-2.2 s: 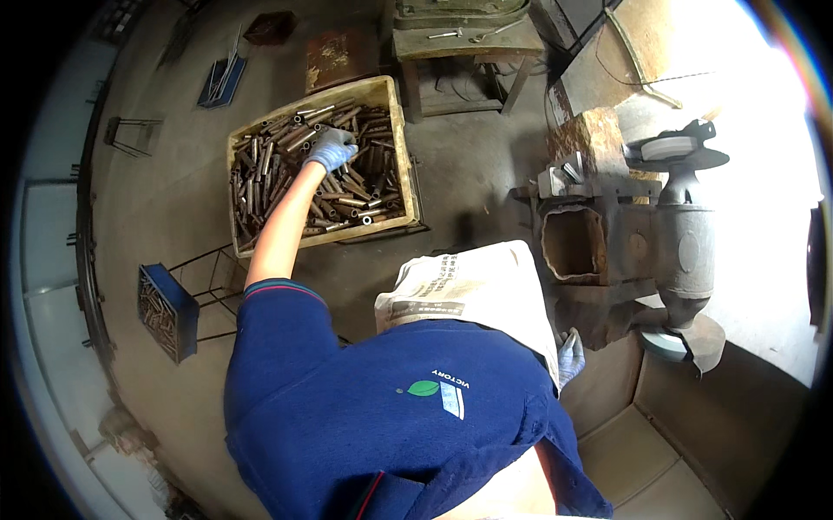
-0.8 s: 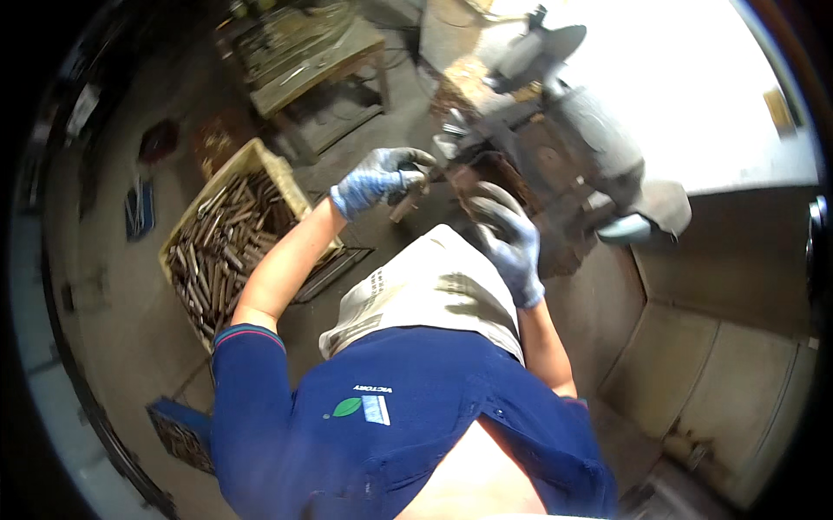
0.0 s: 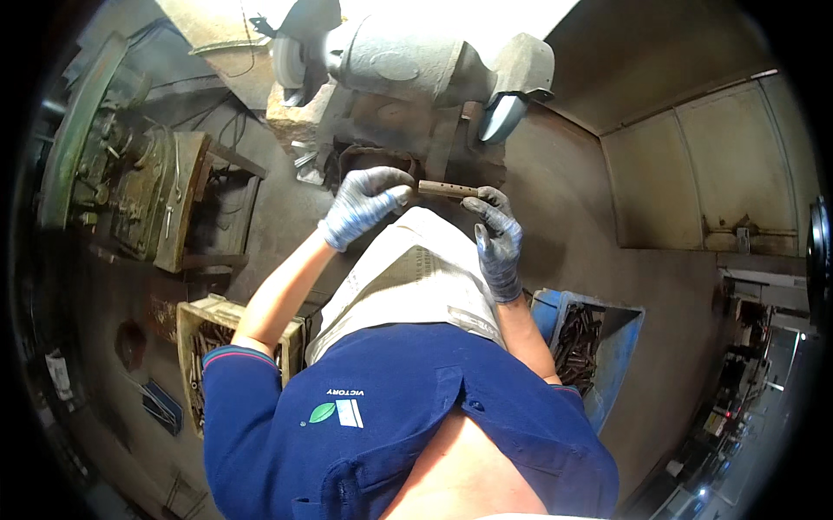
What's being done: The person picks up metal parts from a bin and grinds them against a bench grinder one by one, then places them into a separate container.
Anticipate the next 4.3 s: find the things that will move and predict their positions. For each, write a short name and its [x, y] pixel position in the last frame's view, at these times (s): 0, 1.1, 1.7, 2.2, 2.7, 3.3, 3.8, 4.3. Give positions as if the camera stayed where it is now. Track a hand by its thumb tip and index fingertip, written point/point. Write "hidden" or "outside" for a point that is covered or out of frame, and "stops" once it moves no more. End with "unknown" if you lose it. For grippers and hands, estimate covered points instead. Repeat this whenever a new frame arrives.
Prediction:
perforated metal tube: [445, 190] [484, 157] [490, 157] [471, 149] [486, 156] [462, 144] [477, 161] [477, 161]
left hand: [408, 192]/[412, 183] [462, 150]/[466, 150] [474, 151]/[477, 152] [453, 144]/[456, 146] [471, 149]/[473, 151] [444, 140]/[448, 141] [451, 139]/[449, 151] [452, 147]/[451, 153]
right hand: [469, 219]/[468, 202] [495, 188]/[497, 173] [504, 181]/[508, 168] [483, 172]/[486, 161] [500, 174]/[500, 169] [478, 167]/[477, 156] [480, 209]/[493, 178] [485, 200]/[493, 176]

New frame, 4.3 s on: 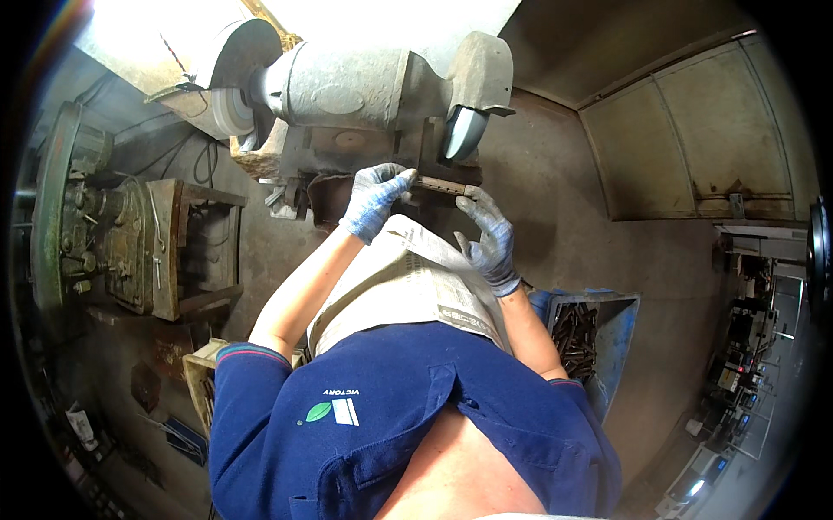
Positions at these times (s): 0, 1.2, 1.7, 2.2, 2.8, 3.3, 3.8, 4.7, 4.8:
perforated metal tube: [441, 186] [462, 170] [435, 162] [447, 166] [434, 165] [451, 203] [562, 312] hidden hidden
left hand: [413, 173]/[414, 179] [445, 164]/[449, 165] [416, 159]/[420, 160] [430, 159]/[434, 162] [412, 164]/[416, 163] [418, 202]/[422, 193] [377, 222]/[380, 215] [228, 393]/[227, 390] [236, 390]/[233, 388]
right hand: [454, 228]/[460, 200] [483, 188]/[482, 178] [454, 184]/[454, 174] [468, 184]/[464, 180] [453, 189]/[451, 176] [451, 256]/[470, 223] [546, 335]/[564, 326] [450, 249]/[446, 240] [438, 246]/[435, 238]

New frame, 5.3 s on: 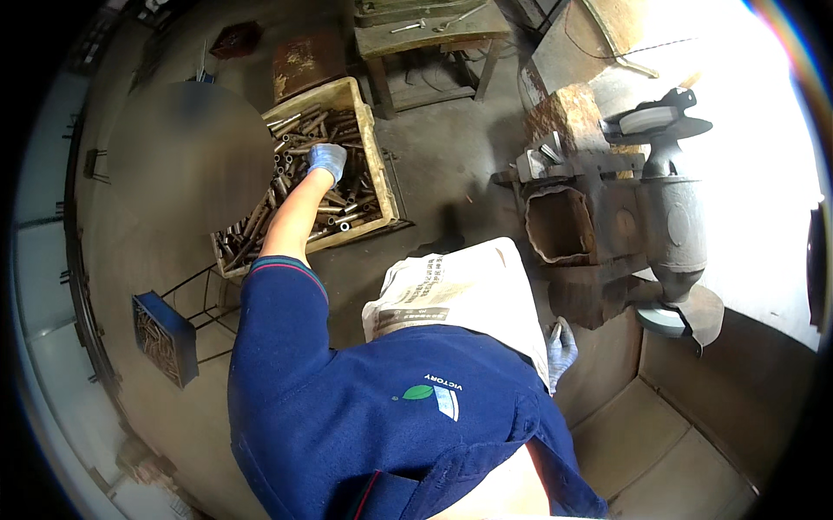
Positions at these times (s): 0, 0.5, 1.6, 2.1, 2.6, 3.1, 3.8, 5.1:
perforated metal tube: hidden [479, 138] [615, 310] [615, 317] [622, 322] [624, 322] [622, 303] [627, 314]
left hand: [333, 160]/[334, 162] [473, 142]/[483, 146] [607, 289]/[608, 288] [609, 297]/[610, 297] [618, 302]/[619, 302] [624, 309]/[624, 309] [622, 289]/[622, 290] [619, 290]/[621, 290]
right hand: [556, 327]/[558, 320] [551, 312]/[570, 289] [603, 336]/[618, 334] [600, 337]/[614, 335] [609, 341]/[618, 339] [617, 346]/[620, 339] [614, 325]/[617, 319] [613, 338]/[626, 332]

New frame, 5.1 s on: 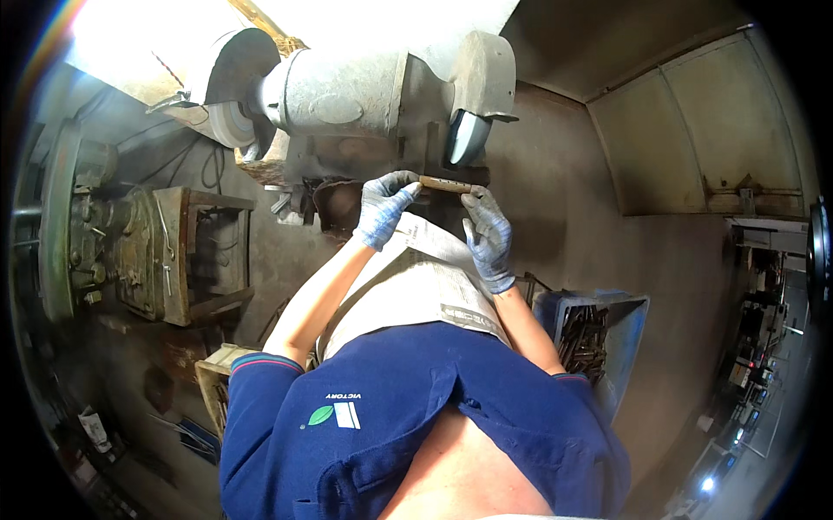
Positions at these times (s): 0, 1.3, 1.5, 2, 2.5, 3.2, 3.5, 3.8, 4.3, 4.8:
perforated metal tube: [445, 185] [460, 172] [446, 167] [428, 172] [432, 203] [454, 185] [464, 174] [453, 170] [462, 172] [440, 166]
left hand: [415, 186]/[418, 181] [443, 162]/[446, 164] [429, 162]/[431, 163] [403, 171]/[405, 169] [401, 184]/[403, 195] [425, 182]/[428, 181] [445, 169]/[448, 171] [436, 166]/[439, 166] [444, 164]/[448, 168] [423, 161]/[427, 163]
right hand: [464, 217]/[464, 197] [483, 188]/[478, 186] [469, 186]/[463, 184] [451, 200]/[447, 186] [445, 263]/[456, 221] [473, 214]/[473, 197] [480, 198]/[481, 188] [471, 191]/[472, 180] [480, 189]/[478, 184] [458, 185]/[458, 177]

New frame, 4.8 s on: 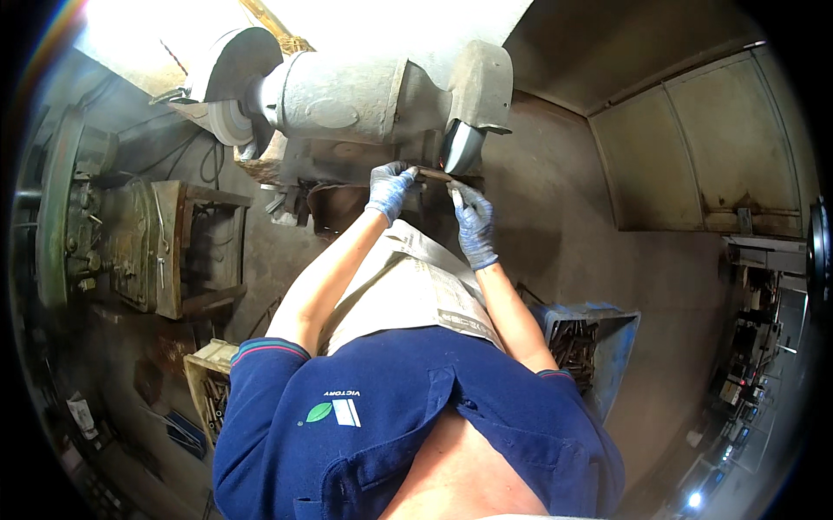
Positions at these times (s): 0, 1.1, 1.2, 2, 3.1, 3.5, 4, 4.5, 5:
perforated metal tube: [435, 174] [486, 268] [491, 270] hidden hidden hidden hidden hidden hidden
perforated metal tube: hidden hidden hidden hidden hidden hidden [239, 340] [348, 287] [382, 270]
left hand: [418, 168]/[422, 171] [452, 256]/[460, 244] [456, 258]/[464, 246] [379, 260]/[382, 251] [260, 377]/[257, 378] [272, 383]/[267, 379] [229, 359]/[228, 345] [337, 254]/[348, 246] [399, 249]/[410, 230]
right hand: [451, 194]/[452, 186] [466, 322]/[497, 294] [471, 325]/[502, 296] [523, 328]/[527, 319] [425, 258]/[425, 249] [421, 257]/[419, 251] [389, 288]/[378, 275] [380, 330]/[366, 309] [407, 292]/[408, 270]

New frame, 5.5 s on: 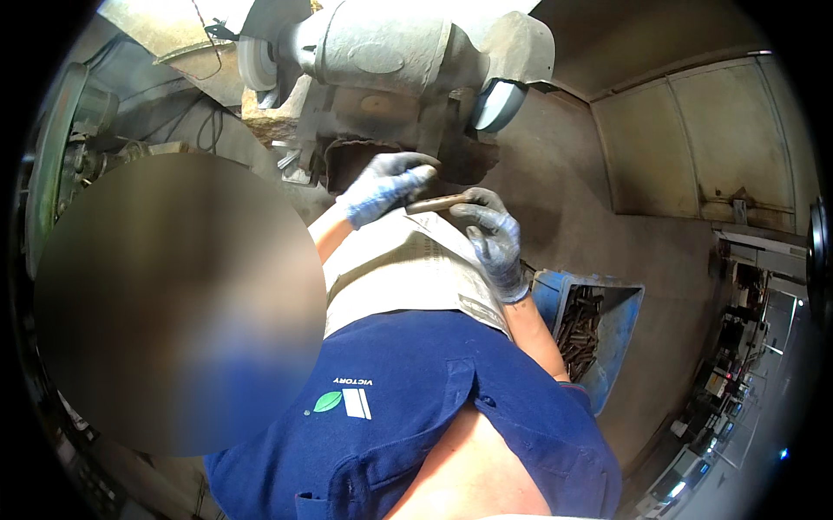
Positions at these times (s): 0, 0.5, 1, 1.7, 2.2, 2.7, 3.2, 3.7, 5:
perforated metal tube: [436, 203] [454, 178] [466, 161] [487, 143] [464, 136] [474, 141] [459, 136] [479, 160] [487, 143]
left hand: [431, 175]/[435, 168] [425, 176]/[429, 170] [440, 155]/[442, 152] [472, 138]/[474, 138] [445, 132]/[448, 132] [457, 133]/[459, 135] [435, 132]/[437, 131] [441, 151]/[444, 152] [471, 138]/[474, 139]
right hand: [460, 228]/[457, 211] [462, 215]/[470, 195] [479, 196]/[486, 174] [510, 163]/[507, 154] [481, 157]/[482, 149] [494, 159]/[489, 157] [478, 158]/[474, 148] [490, 211]/[500, 179] [509, 163]/[507, 155]

